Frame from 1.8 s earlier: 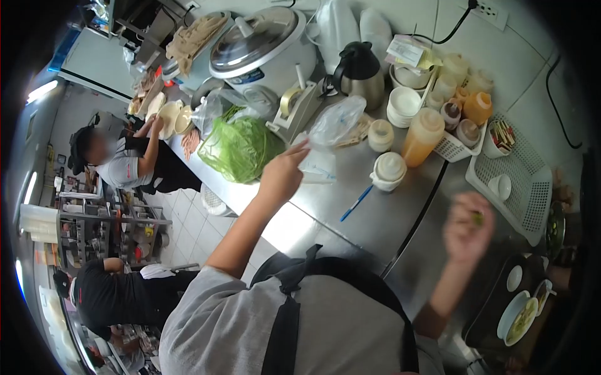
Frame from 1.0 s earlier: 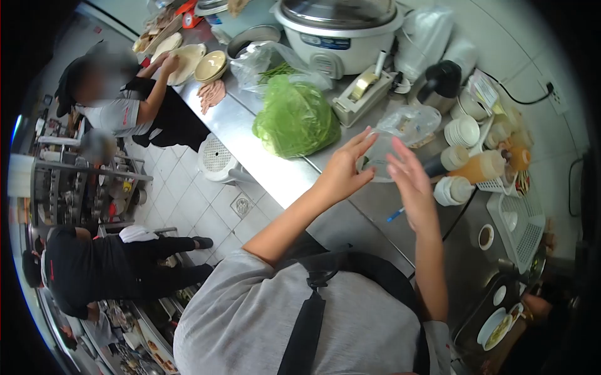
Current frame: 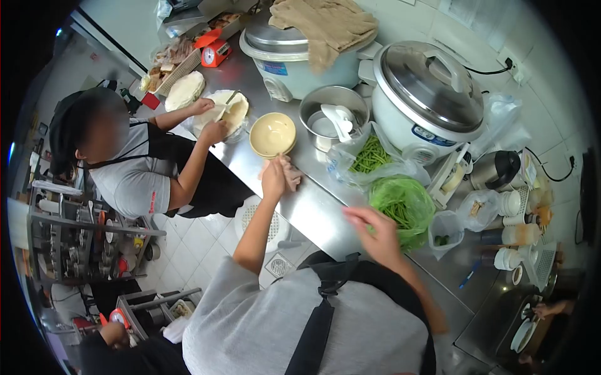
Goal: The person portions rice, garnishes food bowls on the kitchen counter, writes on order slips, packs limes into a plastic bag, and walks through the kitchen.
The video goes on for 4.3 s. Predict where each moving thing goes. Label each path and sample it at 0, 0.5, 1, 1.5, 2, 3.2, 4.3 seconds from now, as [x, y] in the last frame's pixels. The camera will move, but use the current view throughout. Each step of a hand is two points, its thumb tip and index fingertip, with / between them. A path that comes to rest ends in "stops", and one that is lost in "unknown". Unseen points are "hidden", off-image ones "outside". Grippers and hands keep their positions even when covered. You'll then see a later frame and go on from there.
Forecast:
pink cloth: [287, 174] [288, 173] [310, 174] [319, 178] [319, 178] [319, 178] hidden
steel rice cooker lid: [433, 84] [433, 84] [433, 84] [435, 84] [440, 77] [440, 83] [515, 285]
left hand: [279, 161]/[281, 160] [280, 170]/[290, 168] [303, 149]/[304, 150] [440, 64]/[452, 61] [438, 48]/[452, 46] [445, 52]/[456, 49] [478, 311]/[489, 311]
right hand: [356, 221]/[350, 210] [287, 186]/[283, 172] [329, 197]/[322, 185] [344, 224]/[339, 215] [350, 235]/[343, 223] [378, 262]/[377, 253] outside/[362, 367]

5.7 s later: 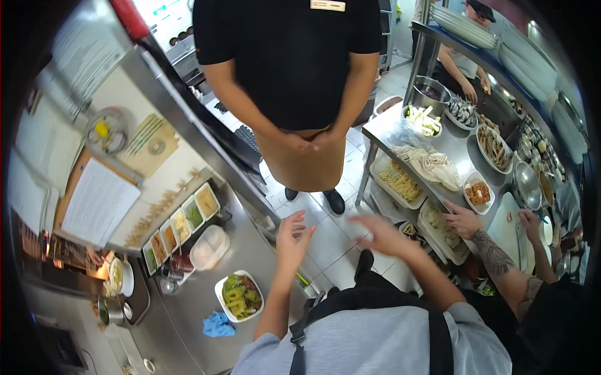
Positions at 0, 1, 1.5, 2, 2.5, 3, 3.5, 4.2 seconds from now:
left hand: [314, 229]/[306, 214] [323, 144]/[320, 138] [291, 85]/[291, 81] [232, 79]/[226, 75] [217, 88]/[211, 86] [205, 68]/[203, 66] [195, 129]/[191, 134] [206, 80]/[208, 80]
right hand: [357, 241]/[350, 222] [321, 88]/[317, 81] [330, 66]/[329, 65] [298, 57]/[296, 58] [254, 68]/[250, 71] [236, 71]/[235, 73] [210, 70]/[210, 73] [227, 76]/[229, 78]

